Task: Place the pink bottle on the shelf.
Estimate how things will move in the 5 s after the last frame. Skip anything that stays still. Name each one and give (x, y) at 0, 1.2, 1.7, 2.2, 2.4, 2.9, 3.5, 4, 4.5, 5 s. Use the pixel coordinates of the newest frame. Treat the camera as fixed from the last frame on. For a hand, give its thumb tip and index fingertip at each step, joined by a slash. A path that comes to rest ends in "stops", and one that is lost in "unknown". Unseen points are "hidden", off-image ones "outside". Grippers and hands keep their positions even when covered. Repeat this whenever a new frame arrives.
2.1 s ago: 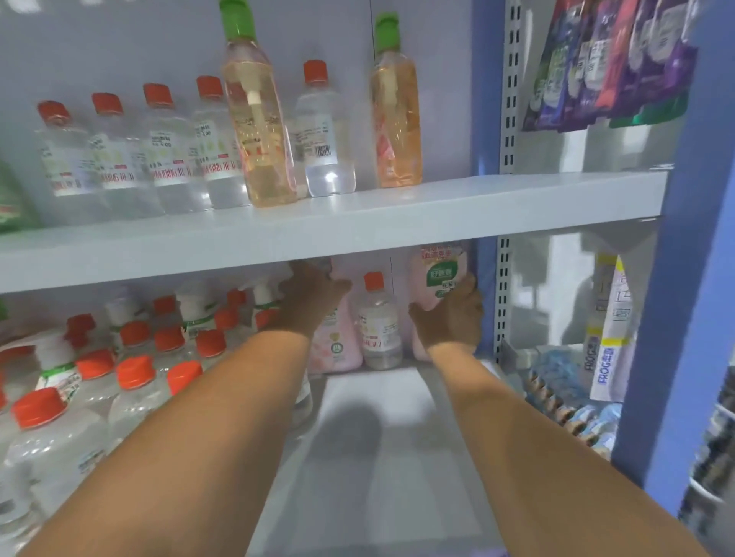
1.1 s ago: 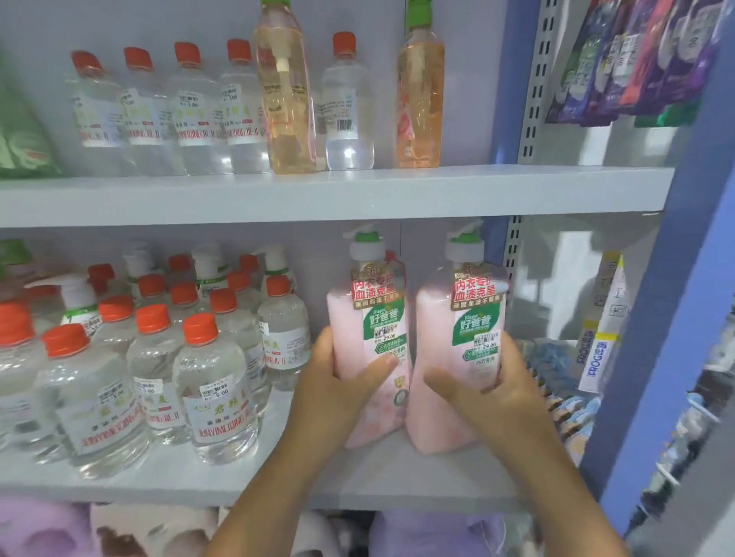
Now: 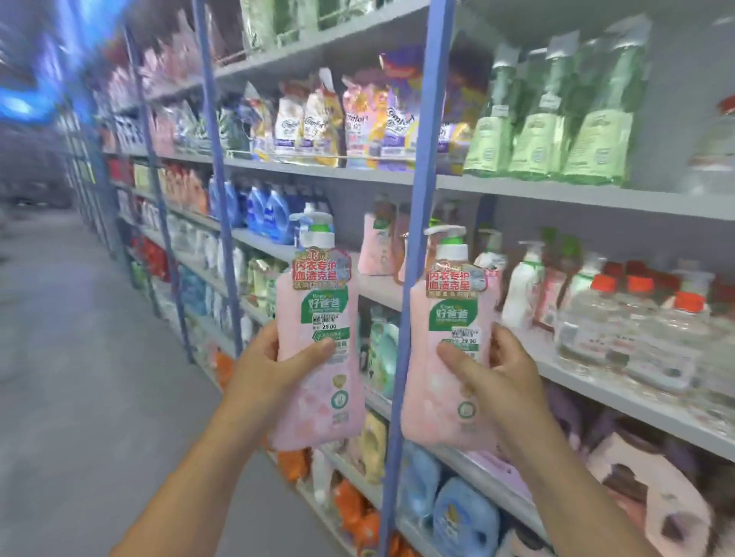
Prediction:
pink pump bottle: (318, 345) (313, 235) (329, 226) stops
pink pump bottle: (450, 350) (343, 240) (340, 233) stops
orange bottle with green pump: hidden (409, 253) (409, 253) (409, 253) (409, 253) (408, 251) (305, 231) (292, 230) stops
orange bottle with green pump: hidden (423, 266) (423, 266) (423, 266) (423, 266) (431, 260) (337, 238) (309, 232) stops
left hand: (334, 345)/(324, 327) (317, 236)/(312, 230) (334, 227)/(331, 218) (328, 238)/(328, 227) (317, 237)/(323, 231) (403, 260)/(401, 241) (303, 241)/(305, 227) (292, 242)/(289, 229) (317, 243)/(322, 237) (387, 239)/(390, 232)
right hand: (440, 351)/(458, 334) (339, 246)/(352, 232) (335, 236)/(353, 228) (338, 236)/(353, 228) (350, 238)/(360, 230) (412, 263)/(444, 252) (310, 243)/(346, 229) (285, 231)/(321, 222) (383, 233)/(394, 227) (427, 254)/(436, 253)

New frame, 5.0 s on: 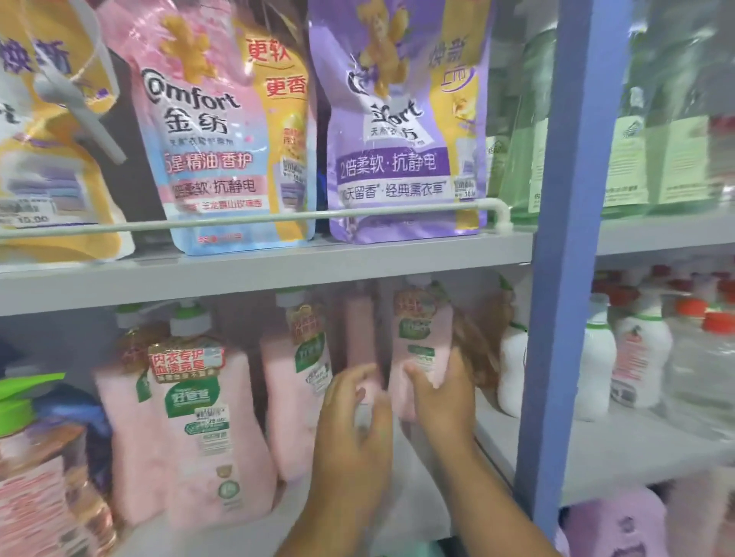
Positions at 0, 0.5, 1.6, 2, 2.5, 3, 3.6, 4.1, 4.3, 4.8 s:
pink pump bottle: (209, 425) (209, 425) (209, 425) (209, 425) (209, 425) (209, 425) (209, 425) (225, 416) (233, 419) (305, 413)
pink pump bottle: (299, 385) (299, 385) (299, 385) (299, 385) (299, 385) (299, 385) (301, 381) (418, 369) (422, 364) (425, 358)
pink pump bottle: (420, 347) (436, 349) (410, 346) (409, 345) (406, 344) (406, 338) (369, 341) stops
pink pump bottle: (361, 339) (371, 329) (376, 325) (375, 322) (374, 321) hidden hidden hidden hidden hidden
left hand: (378, 387)/(380, 368) (382, 358)/(382, 359) (375, 331)/(383, 333) (370, 344)/(387, 354) (372, 348)/(389, 354) (378, 368)/(375, 358) (222, 474)/(163, 443) (284, 464)/(207, 437) (272, 465)/(204, 432) (320, 470)/(279, 423)
right hand: (410, 366)/(428, 358) (431, 363)/(466, 337) (413, 351)/(416, 355) (383, 372)/(420, 359) (381, 374)/(415, 360) (380, 369)/(421, 361) (270, 419)/(321, 374) (382, 402)/(447, 360) (386, 396)/(451, 359) (388, 390)/(451, 356)

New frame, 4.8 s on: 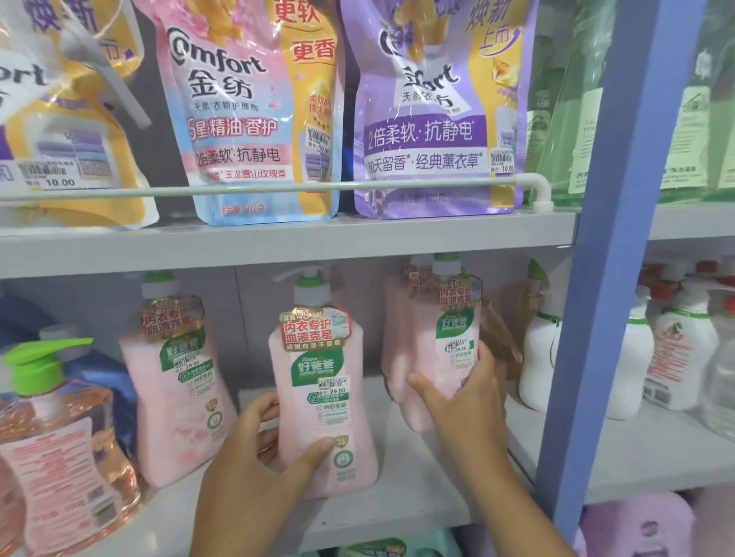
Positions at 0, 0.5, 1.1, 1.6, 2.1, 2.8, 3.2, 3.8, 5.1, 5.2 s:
pink pump bottle: (178, 385) (178, 385) (178, 385) (178, 385) (178, 385) (178, 385) (175, 369) (325, 367) (354, 354) (355, 354)
pink pump bottle: (322, 393) (430, 396) (459, 392) (460, 394) (466, 394) (446, 352) (446, 352) (447, 352) (436, 345) (435, 346)
pink pump bottle: (446, 345) (407, 322) (407, 322) (407, 322) (407, 322) (407, 322) (407, 322) (407, 322) hidden hidden
pink pump bottle: (330, 330) (330, 330) (338, 335) (343, 343) (344, 331) (349, 346) (351, 333) (360, 328) stops
left hand: (336, 450)/(296, 401) (355, 402)/(360, 385) (334, 362)/(333, 339) (344, 334)/(311, 311) (357, 354)/(321, 333) (228, 371)/(228, 344) (209, 360)/(133, 349) (321, 357)/(314, 347) (353, 381)/(343, 356) (352, 383)/(334, 360)
right hand: (407, 375)/(473, 345) (384, 426)/(447, 349) (414, 427)/(473, 349) (410, 427)/(470, 356) (410, 427)/(467, 356) (306, 372)/(358, 353) (309, 349)/(355, 341) (428, 357)/(470, 330) (401, 366)/(442, 345) (400, 367)/(443, 345)

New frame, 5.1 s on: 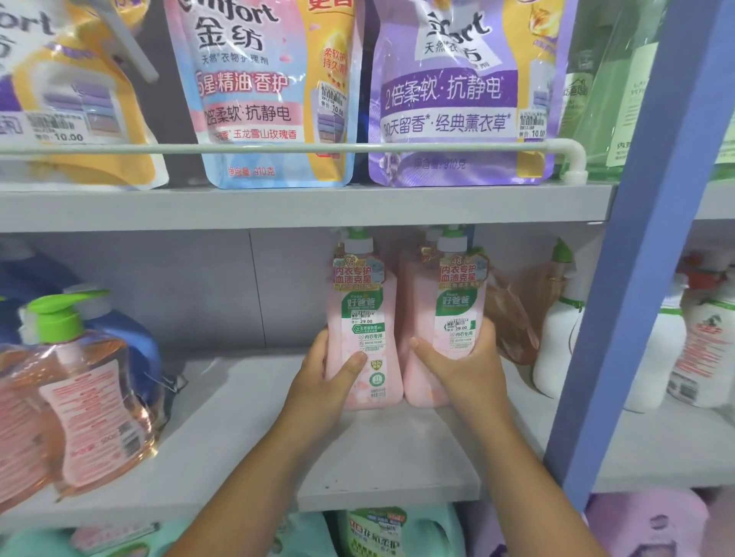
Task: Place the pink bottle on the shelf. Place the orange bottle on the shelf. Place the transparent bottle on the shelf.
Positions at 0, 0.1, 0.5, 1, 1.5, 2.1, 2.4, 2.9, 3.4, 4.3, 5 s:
orange bottle with green pump: (14, 425) (14, 425) (14, 425) outside (10, 443) (545, 524) (716, 458) (613, 360) (614, 353) (664, 360) (664, 360)
orange bottle with green pump: (86, 408) (86, 408) (86, 408) (81, 404) (156, 425) outside outside (734, 367) (666, 346) (696, 354) (696, 354)
left hand: (361, 356)/(352, 330) (360, 358)/(343, 334) (339, 385)/(310, 353) outside (34, 482)/(7, 447) outside/(579, 540) outside (665, 401)/(628, 361) (684, 389)/(587, 366) outside outside
right hand: (410, 344)/(454, 325) (409, 345)/(456, 326) (403, 359)/(476, 327) outside/(127, 375) (81, 461)/(157, 409) outside outside (723, 403)/outside (670, 378)/(669, 331) outside outside

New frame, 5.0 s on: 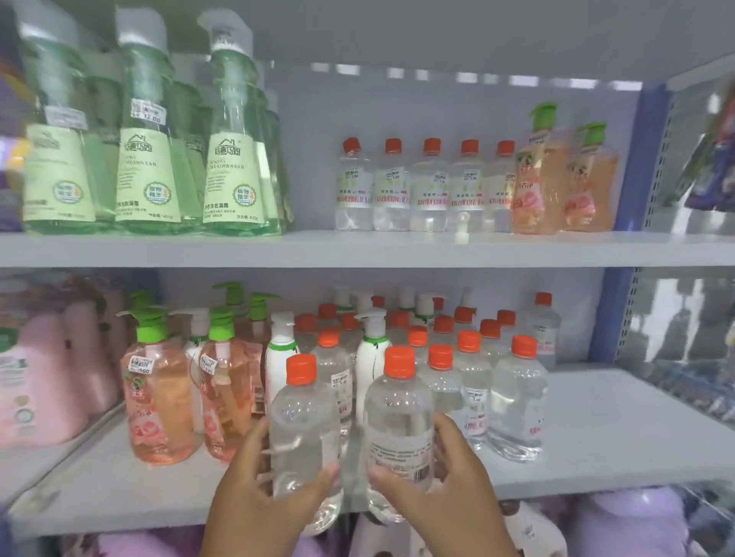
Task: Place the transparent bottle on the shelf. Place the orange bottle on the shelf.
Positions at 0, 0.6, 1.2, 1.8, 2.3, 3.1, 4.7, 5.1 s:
orange bottle with green pump: (537, 180) (537, 180) (537, 180) (537, 180) (537, 180) (537, 180) (541, 183) (590, 150)
orange bottle with green pump: (589, 186) (589, 186) (589, 186) (589, 186) (589, 186) (589, 186) (597, 188) (566, 237)
clear bottle with red cap: (304, 442) (393, 103) (364, 184) (362, 185) (363, 185) (361, 186) (361, 180) (361, 180)
clear bottle with red cap: (399, 434) (560, 95) (416, 184) (405, 187) (405, 187) (404, 188) (406, 180) (406, 180)
left hand: (347, 482)/(304, 410) (447, 117)/(389, 105) (383, 204)/(357, 198) (381, 157)/(366, 154) (382, 151)/(366, 149) (375, 155)/(364, 153) (588, 169)/(542, 162) (674, 131)/(613, 114)
right hand: (367, 487)/(396, 419) (541, 98)/(542, 90) (412, 203)/(408, 190) (391, 155)/(397, 159) (397, 149)/(402, 158) (403, 152)/(403, 160) (587, 186)/(590, 192) unknown

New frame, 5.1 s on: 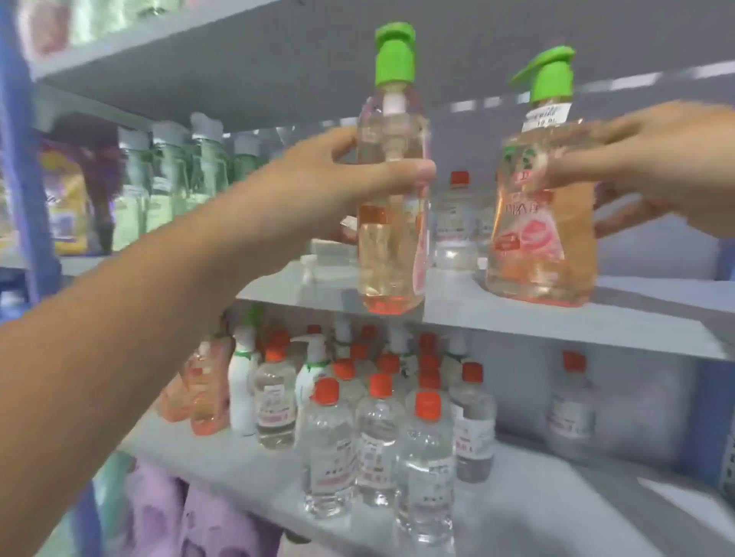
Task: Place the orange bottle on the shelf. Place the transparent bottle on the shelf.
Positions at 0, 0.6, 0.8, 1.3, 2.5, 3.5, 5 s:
orange bottle with green pump: (394, 195) (53, 440) (74, 421) (193, 407) (189, 404) (131, 358) (124, 371)
orange bottle with green pump: (486, 283) (130, 443) (182, 422) (256, 415) (254, 406) (162, 378) (174, 385)
left hand: (437, 173)/(418, 154) (100, 441)/(114, 363) (105, 427)/(141, 363) (221, 414)/(218, 381) (205, 431)/(220, 376) (153, 383)/(135, 359) (282, 406)/(268, 383)

